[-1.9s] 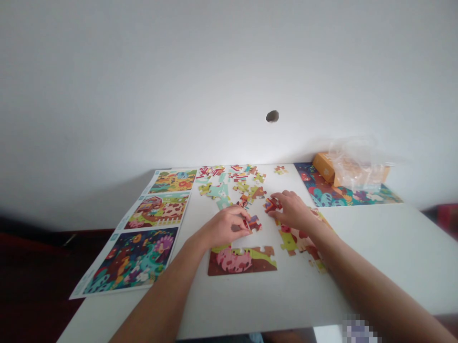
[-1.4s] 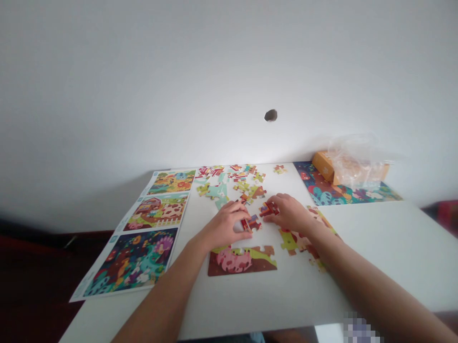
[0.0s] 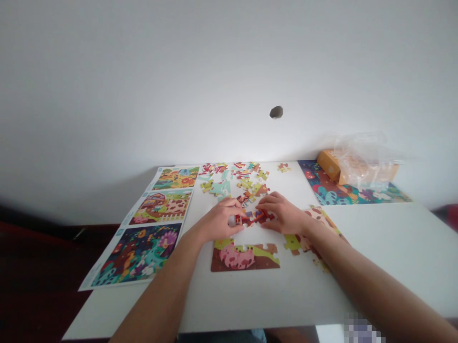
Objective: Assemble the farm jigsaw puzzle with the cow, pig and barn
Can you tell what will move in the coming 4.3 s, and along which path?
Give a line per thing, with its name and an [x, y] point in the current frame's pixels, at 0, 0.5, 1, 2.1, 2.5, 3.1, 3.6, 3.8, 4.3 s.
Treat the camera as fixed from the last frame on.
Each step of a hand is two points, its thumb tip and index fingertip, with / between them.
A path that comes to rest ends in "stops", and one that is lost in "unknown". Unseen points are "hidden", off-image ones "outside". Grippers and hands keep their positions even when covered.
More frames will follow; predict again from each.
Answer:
left hand: [243, 225]/[247, 219] [243, 226]/[248, 219] [244, 226]/[253, 221] [244, 224]/[247, 213] [245, 226]/[246, 211] [241, 213]/[243, 207] [232, 205]/[232, 194] [226, 202]/[212, 186] [230, 204]/[221, 192]
right hand: [263, 225]/[255, 211] [257, 225]/[254, 213] [257, 227]/[256, 217] [257, 224]/[261, 210] [259, 224]/[260, 209] [264, 222]/[261, 211] [266, 220]/[261, 209] stops

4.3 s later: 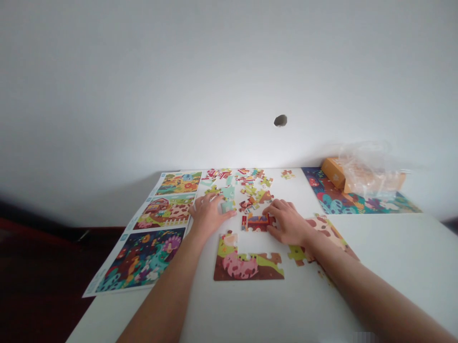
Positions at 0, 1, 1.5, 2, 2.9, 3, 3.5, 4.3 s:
red, white and brown puzzle piece: [248, 205] [248, 205] [250, 206] [256, 204] stops
green and brown puzzle piece: [265, 196] [264, 196] [274, 197] stops
pale blue sky puzzle piece: [228, 193] [229, 192] [242, 194] stops
left hand: [233, 211]/[224, 199] [233, 209]/[223, 195] [238, 215]/[233, 194] [229, 207]/[227, 196] [230, 201]/[219, 187] [230, 202]/[222, 188] [234, 208]/[231, 194] [237, 215]/[238, 199]
right hand: [270, 226]/[265, 216] [266, 218]/[263, 204] [261, 235]/[254, 212] [264, 227]/[259, 212] [265, 229]/[257, 213] [268, 227]/[260, 208] [276, 219]/[267, 214] [273, 214]/[268, 206]

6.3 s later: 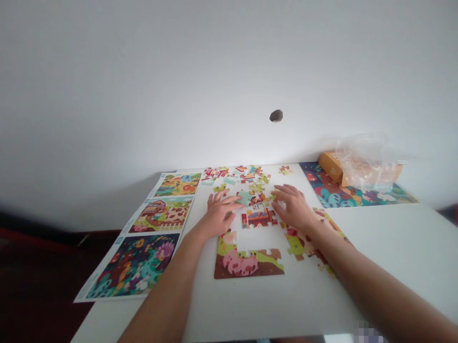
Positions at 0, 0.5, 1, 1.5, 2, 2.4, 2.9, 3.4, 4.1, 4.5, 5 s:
left hand: [231, 214]/[245, 206] [235, 211]/[241, 206] [237, 197]/[234, 189] [215, 200]/[207, 193] [225, 202]/[216, 196] [234, 207]/[235, 197] [233, 205]/[238, 196] [232, 206]/[239, 198] [250, 226]/[259, 219] [252, 227]/[262, 220] [250, 230]/[253, 234]
right hand: [274, 203]/[270, 195] [262, 215]/[259, 207] [261, 214]/[259, 206] [261, 215]/[259, 206] [261, 215]/[258, 205] [261, 215]/[258, 205] [261, 215]/[257, 204] [262, 213]/[258, 202] [280, 199]/[275, 196] [226, 175]/[226, 173] [206, 180]/[211, 172]

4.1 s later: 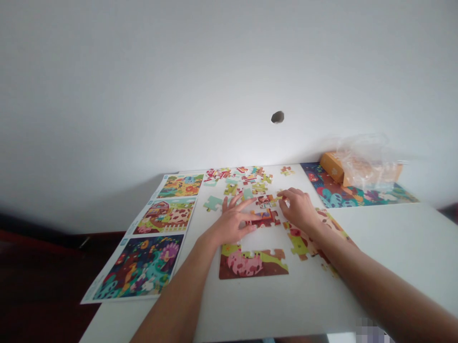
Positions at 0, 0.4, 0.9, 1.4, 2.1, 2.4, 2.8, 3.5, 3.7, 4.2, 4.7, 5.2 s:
red barn roof puzzle piece with window: [213, 174] [213, 174] [211, 175] [230, 184] [268, 201] [267, 204] [262, 206] [259, 207] [258, 206] [258, 208] [257, 209] [254, 210]
left hand: [253, 227]/[262, 220] [256, 228]/[265, 220] [254, 230]/[256, 234] [256, 234]/[263, 233] [256, 227]/[260, 220] [256, 232]/[259, 224] [254, 232]/[253, 215] [255, 233]/[256, 213] [254, 233]/[256, 211] [255, 233]/[255, 213] [254, 233]/[253, 216] [250, 222]/[249, 220]
right hand: [283, 200]/[278, 197] [229, 176]/[229, 174] [209, 180]/[213, 173] [213, 173]/[215, 168] [275, 203]/[273, 199] [272, 201]/[269, 198] [265, 204]/[261, 201] [263, 204]/[260, 201] [263, 209]/[257, 202] [260, 210]/[255, 208] [258, 215]/[254, 209] [257, 215]/[255, 211]

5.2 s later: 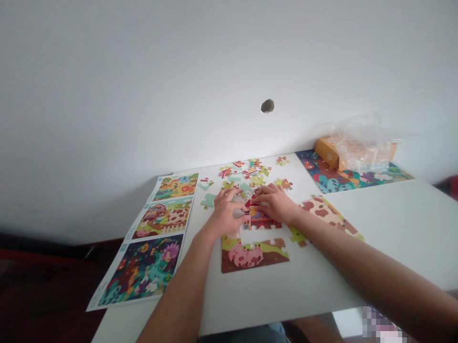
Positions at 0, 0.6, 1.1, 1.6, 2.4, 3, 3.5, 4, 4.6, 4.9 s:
red, white and brown puzzle piece: hidden hidden [264, 191] [265, 190] [265, 190] [265, 190] [264, 190] [272, 190] [275, 186] [275, 185]
left hand: [248, 216]/[247, 213] [248, 219]/[247, 216] [254, 228]/[257, 211] [250, 214]/[252, 206] [219, 199]/[214, 192] [251, 214]/[251, 199] [247, 212]/[248, 200] [239, 204]/[238, 195] [237, 203]/[236, 194] [230, 201]/[236, 193]
right hand: [255, 207]/[252, 204] [262, 200]/[253, 197] [278, 191]/[264, 188] [274, 189]/[272, 188] [284, 186]/[286, 180] [278, 188]/[283, 172] [269, 195]/[265, 189] [279, 188]/[271, 186] stops

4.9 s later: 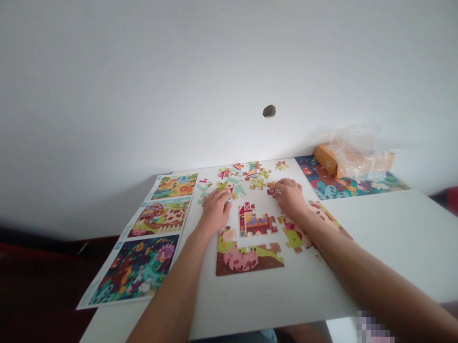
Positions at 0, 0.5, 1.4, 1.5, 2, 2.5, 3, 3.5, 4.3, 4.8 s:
left hand: [228, 203]/[234, 195] [229, 201]/[234, 197] [244, 219]/[248, 212] [244, 219]/[249, 212] [244, 220]/[248, 212] [244, 220]/[248, 213] [244, 220]/[248, 213] [244, 219]/[248, 214] [245, 225]/[251, 215] [236, 204]/[239, 202]
right hand: [275, 192]/[270, 191] [271, 194]/[266, 191] [286, 189]/[282, 186] [286, 189]/[282, 186] [284, 189]/[284, 188] [279, 191]/[280, 188] [278, 191]/[280, 190] [277, 189]/[280, 191] [271, 200]/[267, 198] [263, 228]/[258, 215]

